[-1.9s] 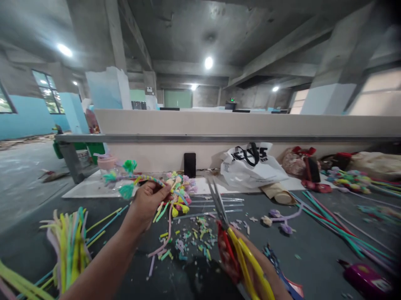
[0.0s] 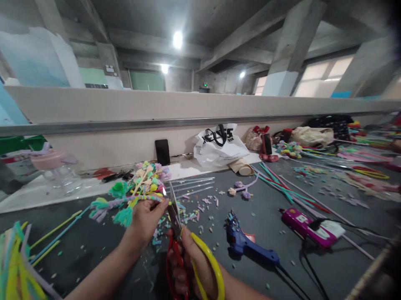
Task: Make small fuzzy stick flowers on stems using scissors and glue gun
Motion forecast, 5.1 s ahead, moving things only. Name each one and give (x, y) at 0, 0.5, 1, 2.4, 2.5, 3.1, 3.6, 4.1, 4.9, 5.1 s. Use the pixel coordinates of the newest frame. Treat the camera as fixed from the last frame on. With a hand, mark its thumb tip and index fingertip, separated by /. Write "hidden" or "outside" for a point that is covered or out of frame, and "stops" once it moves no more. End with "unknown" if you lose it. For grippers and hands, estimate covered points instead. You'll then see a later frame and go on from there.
green and lilac fuzzy stick flower sprig: (133, 199) (134, 196) (153, 190) (210, 209) (211, 207) (208, 210) (200, 211) (185, 218) (183, 216) (183, 215)
red and yellow handled scissors: (181, 240) (181, 235) (177, 239) (179, 252) stops
left hand: (171, 200)/(171, 205) (170, 200)/(167, 208) (172, 217)/(169, 224) (189, 239)/(180, 254) (190, 236)/(182, 249) (193, 239)/(190, 251) (195, 228)/(194, 226) (185, 215)/(183, 216) (178, 210)/(181, 206) (180, 212)/(183, 208)
right hand: (185, 225)/(167, 236) (184, 222)/(172, 236) (181, 241)/(178, 223) (202, 208)/(198, 214) (203, 207)/(199, 213) (198, 214)/(193, 217) (198, 212)/(197, 220) (186, 224)/(189, 235) stops

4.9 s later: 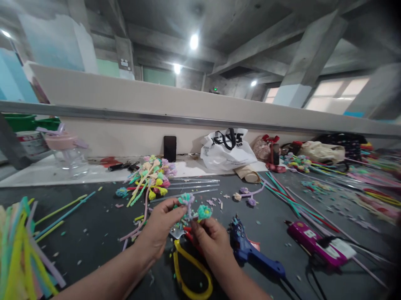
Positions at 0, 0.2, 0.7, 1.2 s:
green and lilac fuzzy stick flower sprig: (191, 213) (191, 212) (188, 213) (208, 210)
left hand: (187, 207)/(190, 203) (189, 209)/(192, 205) (187, 205)/(189, 204) (206, 237)/(202, 229)
right hand: (193, 222)/(194, 233) (193, 223)/(194, 234) (191, 224)/(193, 235) (206, 212)/(207, 210)

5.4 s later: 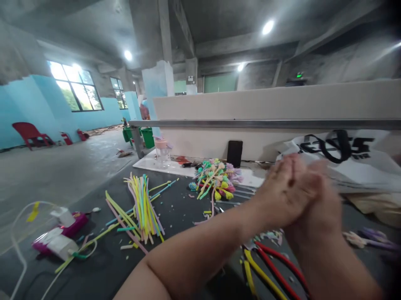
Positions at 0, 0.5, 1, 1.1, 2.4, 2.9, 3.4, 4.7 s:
mint green fuzzy stick: hidden hidden hidden hidden (146, 203) (148, 224) (250, 233) (257, 250)
left hand: (322, 173)/(300, 157) (296, 172)/(307, 175) (185, 188)/(181, 184) (166, 192)/(162, 193) (144, 205)/(145, 198) (147, 211)/(149, 209) (150, 199)/(151, 201) (274, 250)/(265, 261)
right hand: (321, 163)/(288, 148) (308, 162)/(291, 155) (266, 173)/(261, 156) (249, 183)/(242, 164) (142, 219)/(145, 213) (149, 262)/(158, 262) (264, 264)/(266, 269) (302, 226)/(300, 237)

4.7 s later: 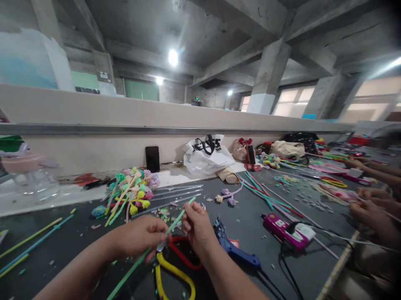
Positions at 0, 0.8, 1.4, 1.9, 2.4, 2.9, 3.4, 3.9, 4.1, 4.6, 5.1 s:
mint green fuzzy stick: (157, 244) (142, 220) (123, 235) (148, 242) (160, 219) (108, 237) (114, 238) (130, 232) (130, 232) (160, 229) (163, 225)
left hand: (168, 235)/(164, 249) (169, 214)/(174, 214) (166, 216)/(167, 223) (173, 213)/(173, 220) (165, 216)/(160, 223) (158, 216)/(157, 222) (164, 220)/(165, 228) (172, 226)/(170, 236) (171, 224)/(168, 235) (162, 225)/(163, 228) (166, 224)/(166, 228)
right hand: (186, 204)/(187, 212) (179, 211)/(178, 211) (176, 218)/(172, 217) (182, 212)/(178, 214) (167, 222)/(167, 231) (163, 231)/(162, 230) (171, 219)/(171, 223) (174, 214)/(172, 219) (172, 218)/(171, 222) (161, 232)/(168, 239) (167, 229)/(169, 234)

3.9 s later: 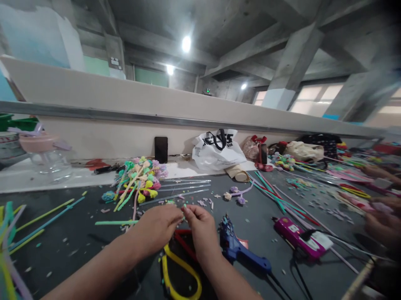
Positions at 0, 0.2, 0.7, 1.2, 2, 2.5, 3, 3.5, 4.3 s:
mint green fuzzy stick: (139, 222) (139, 222) (169, 222) (172, 219) (174, 222) (175, 219) (174, 218) stops
left hand: (181, 220)/(179, 230) (180, 219)/(176, 228) (171, 218)/(172, 222) (175, 218)/(175, 222) (175, 218)/(175, 223) (174, 216)/(175, 219) (173, 214)/(172, 218) (176, 215)/(174, 218) (174, 215)/(170, 219)
right hand: (183, 208)/(180, 213) (181, 212)/(179, 216) (170, 225)/(177, 233) (177, 223)/(178, 228) (178, 223)/(180, 221) (178, 221)/(181, 227) (177, 219)/(174, 227) (178, 218)/(180, 225) (179, 216)/(176, 223)

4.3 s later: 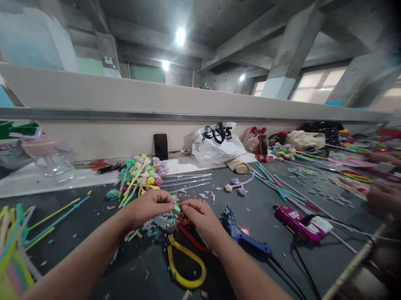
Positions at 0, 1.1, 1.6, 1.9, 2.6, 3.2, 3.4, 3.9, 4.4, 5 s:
mint green fuzzy stick: (175, 208) (183, 202) (159, 219) (158, 219) (138, 218) (137, 218) (133, 221) (133, 221) (165, 202) (152, 214)
left hand: (176, 207)/(173, 211) (183, 202)/(182, 206) (182, 206)/(184, 207) (181, 209)/(186, 206) (175, 210)/(181, 213) (176, 207)/(176, 213) (174, 208)/(175, 214) (175, 208)/(177, 214) (168, 201)/(177, 194) (176, 208)/(186, 208)
right hand: (181, 208)/(179, 214) (188, 203)/(187, 210) (187, 206)/(185, 214) (188, 207)/(179, 210) (185, 206)/(189, 217) (183, 210)/(184, 219) (182, 214)/(180, 223) (181, 214)/(180, 223) (195, 198)/(191, 204) (199, 201)/(204, 206)

